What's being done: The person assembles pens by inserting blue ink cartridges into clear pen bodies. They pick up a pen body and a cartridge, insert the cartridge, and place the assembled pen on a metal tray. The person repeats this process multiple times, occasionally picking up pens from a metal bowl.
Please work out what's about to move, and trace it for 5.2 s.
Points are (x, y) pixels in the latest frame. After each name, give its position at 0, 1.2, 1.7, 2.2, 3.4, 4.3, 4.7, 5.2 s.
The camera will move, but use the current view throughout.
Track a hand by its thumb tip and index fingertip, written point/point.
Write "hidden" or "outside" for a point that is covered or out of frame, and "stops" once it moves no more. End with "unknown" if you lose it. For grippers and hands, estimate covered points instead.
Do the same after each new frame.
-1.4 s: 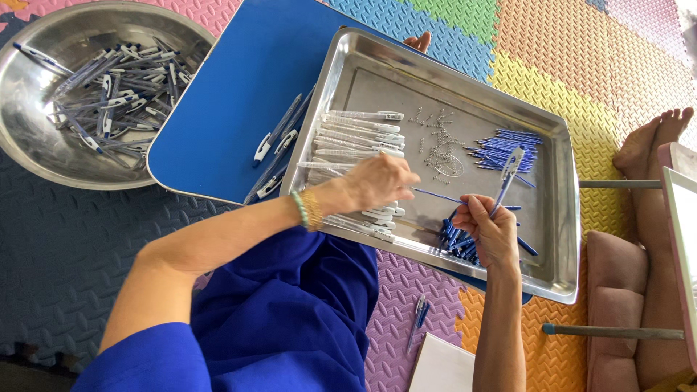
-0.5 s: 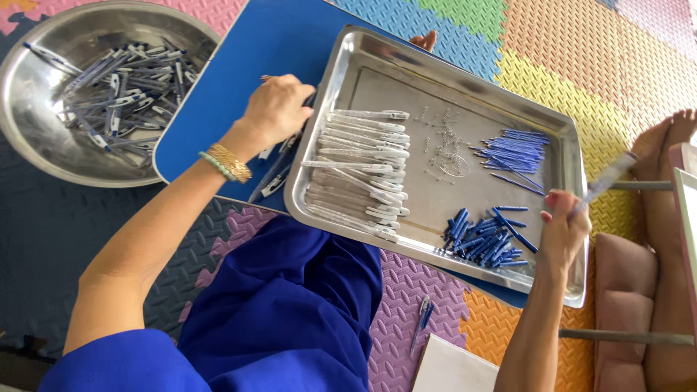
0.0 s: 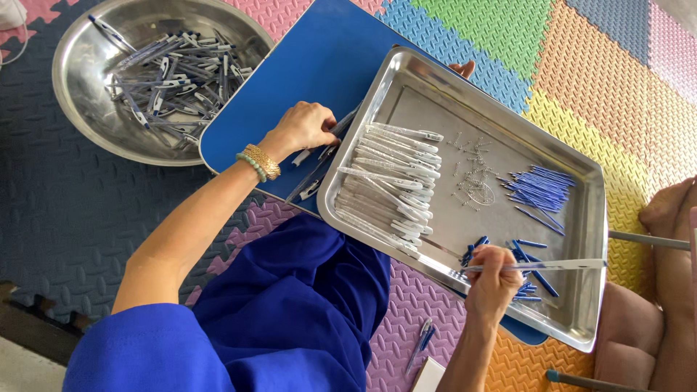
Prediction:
blue and white pen: (539, 266) (472, 237) (478, 272) (474, 287) (590, 253) (568, 218) (584, 213) (603, 218)
clear pen with white clip: (325, 138) (397, 252) (393, 248) (391, 254) (376, 291) (422, 216) (467, 189) (445, 170)
blue ink cartridge: hidden hidden hidden hidden (449, 255) (505, 216) (514, 215) (530, 213)
left hand: (337, 142)/(330, 134) (400, 264)/(415, 236) (396, 256)/(415, 234) (401, 260)/(417, 237) (388, 299)/(417, 264) (434, 225)/(457, 214) (469, 178)/(475, 180) (461, 173)/(458, 176)
right hand: (492, 247)/(477, 258) (424, 237)/(426, 229) (423, 246)/(428, 243) (416, 248)/(425, 250) (568, 249)/(553, 248) (545, 219)/(533, 219) (560, 215)/(549, 217) (578, 214)/(567, 216)

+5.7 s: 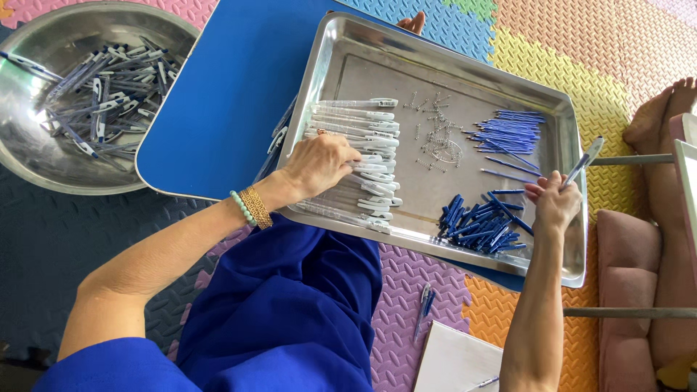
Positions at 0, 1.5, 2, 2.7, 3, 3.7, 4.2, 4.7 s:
blue and white pen: (577, 169) (478, 219) (436, 208) (432, 214) (412, 247) (417, 244) (382, 271) (440, 179)
clear pen with white clip: hidden (276, 170) (339, 211) (346, 210) (352, 204) (349, 212) (354, 204) (359, 221)
left hand: (352, 169)/(360, 159) (279, 163)/(294, 138) (345, 195)/(362, 182) (353, 196)/(365, 183) (354, 196)/(362, 185) (357, 192)/(367, 186) (359, 194)/(366, 186) (373, 205)/(390, 201)
right hand: (559, 171)/(553, 176) (428, 212)/(430, 204) (384, 196)/(391, 192) (370, 198)/(379, 197) (361, 201)/(370, 206) (361, 202)/(373, 208) (352, 207)/(359, 219) (403, 187)/(391, 192)

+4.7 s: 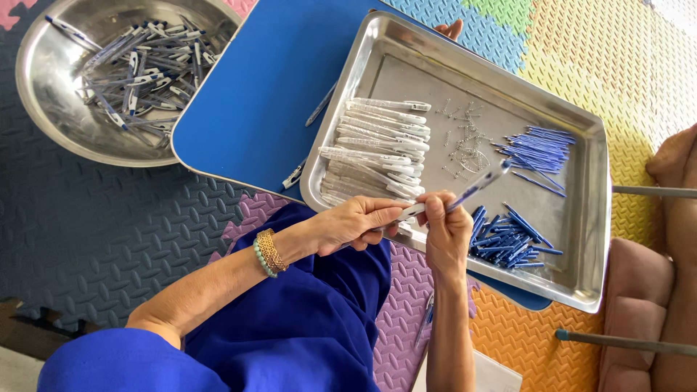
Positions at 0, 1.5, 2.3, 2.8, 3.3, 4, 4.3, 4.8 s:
blue and white pen: (470, 191) (484, 184) (549, 192) (589, 191) (540, 183) (565, 224) (491, 234) (477, 232)
clear pen with white clip: (383, 223) (455, 153) (369, 133) stops
clear pen with white clip: (320, 106) (320, 106) (320, 106) (320, 106) (320, 106) (293, 89) (353, 143) (388, 204)
blue ink cartridge: hidden hidden (480, 192) (527, 194) (508, 207) hidden hidden hidden
left hand: (400, 209)/(416, 206) (470, 176)/(463, 180) (414, 161)/(423, 145) (445, 154)/(448, 174) (325, 83)/(318, 80) (293, 113)/(293, 90) (350, 157)/(364, 146) (390, 210)/(407, 185)
right hand: (433, 194)/(418, 198) (462, 193)/(459, 198) (516, 199)/(505, 201) (551, 199)/(546, 202) (533, 194)/(530, 198) (555, 212)/(518, 210) (441, 216)/(448, 216) (418, 206)/(425, 203)

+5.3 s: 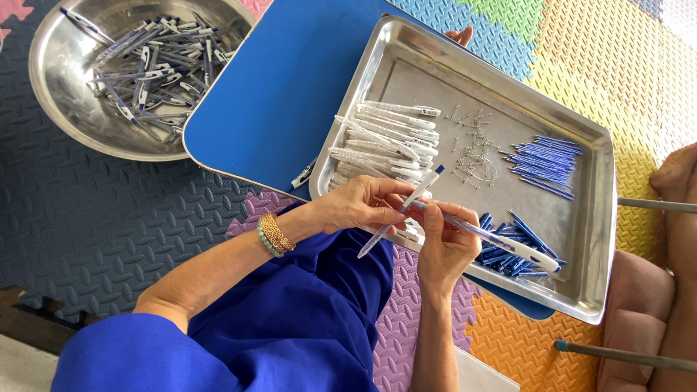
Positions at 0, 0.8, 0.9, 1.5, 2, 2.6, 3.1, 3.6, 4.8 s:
blue and white pen: (490, 237) (528, 244) (514, 217) (562, 219) (510, 233) (517, 224) (580, 232) (549, 212) (543, 181)
clear pen with white clip: (401, 211) (395, 220) (400, 231) (383, 257) (430, 214) (453, 178) (420, 140) (378, 128) hidden
blue ink cartridge: hidden hidden hidden hidden hidden (469, 214) (507, 205) (502, 198) hidden
left hand: (404, 220)/(421, 192) (402, 224)/(420, 205) (408, 236)/(428, 216) (394, 263)/(425, 230) (441, 220)/(447, 217) (446, 176)/(447, 189) (433, 142)/(434, 149) (387, 158)/(401, 140) (302, 115)/(310, 109)
right hand: (431, 204)/(438, 203) (493, 208)/(460, 221) (473, 200)/(467, 184) (537, 211)/(516, 232) (489, 219)/(459, 207) (480, 218)/(469, 213) (543, 221)/(537, 220) (532, 209)/(527, 209) (538, 193)/(542, 186)

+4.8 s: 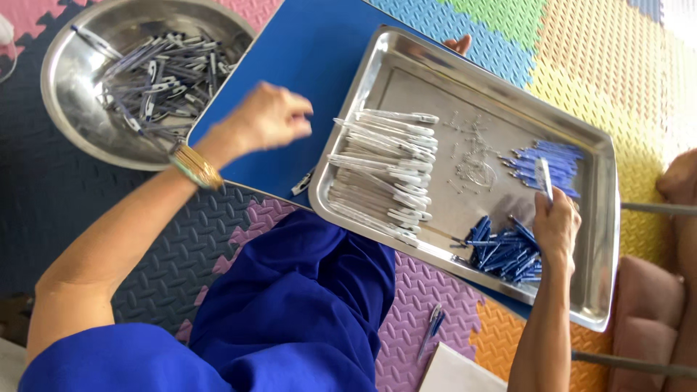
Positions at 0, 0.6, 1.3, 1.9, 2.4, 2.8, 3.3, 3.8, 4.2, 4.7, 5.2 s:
blue and white pen: (546, 185) (554, 218) (452, 214) (509, 229) (479, 258) (475, 254) (464, 276) (507, 239) (499, 210) (550, 236) (504, 220)
clear pen with white clip: (303, 183) (290, 143) (358, 224) (389, 239) (391, 238) (390, 236) (388, 237) (394, 242) (397, 262) (384, 274) (468, 201)
left hand: (306, 122)/(313, 117) (287, 145)/(291, 142) (381, 237)/(386, 222) (392, 245)/(411, 225) (399, 243)/(415, 223) (398, 243)/(415, 218) (401, 242)/(412, 216) (405, 247)/(421, 226) (406, 271)/(433, 241) (397, 279)/(426, 245) (477, 201)/(477, 210)
right hand: (541, 197)/(545, 190) (527, 214)/(512, 218) (413, 218)/(404, 206) (516, 235)/(487, 226) (420, 233)/(431, 232) (418, 227)/(428, 227) (406, 227)/(417, 232) (478, 217)/(462, 206) (483, 212)/(451, 229) (527, 246)/(528, 248) (490, 216)/(465, 207)

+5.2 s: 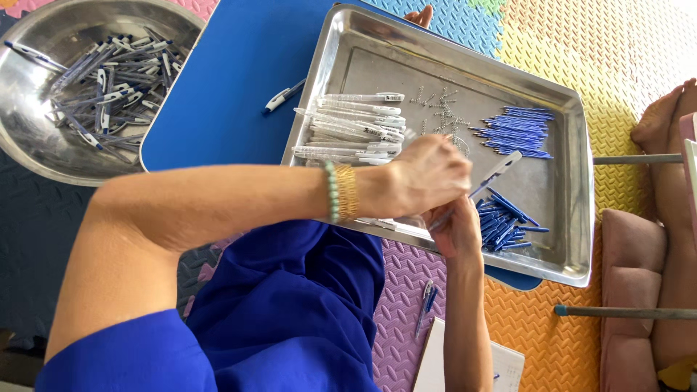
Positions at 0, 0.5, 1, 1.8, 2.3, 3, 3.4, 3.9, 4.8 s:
blue and white pen: (477, 188) (543, 178) (532, 166) (548, 170) (420, 179) (491, 194) (463, 233) (456, 225) (406, 268)
clear pen with white clip: (436, 174) (409, 104) (357, 111) hidden hidden hidden hidden hidden hidden
clear pen with white clip: (284, 96) (284, 96) (284, 96) (284, 86) (283, 97) (371, 214) (371, 207) (366, 209) (364, 209)
blue ink cartridge: hidden (480, 160) (483, 167) (500, 164) (494, 167) stops
left hand: (448, 173)/(449, 182) (433, 127)/(414, 117) (373, 100)/(369, 115) (274, 87)/(274, 88) (325, 150)/(322, 122) (380, 224)/(394, 197) (381, 218)/(394, 193) (380, 219)/(394, 187) (380, 214)/(387, 191)
right hand: (463, 186)/(439, 180) (501, 173)/(492, 172) (506, 169)/(499, 174) (527, 177)/(519, 187) (397, 181)/(380, 166) (468, 180)/(435, 177) (410, 206)/(416, 203) (404, 202)/(410, 202) (376, 207)/(381, 214)

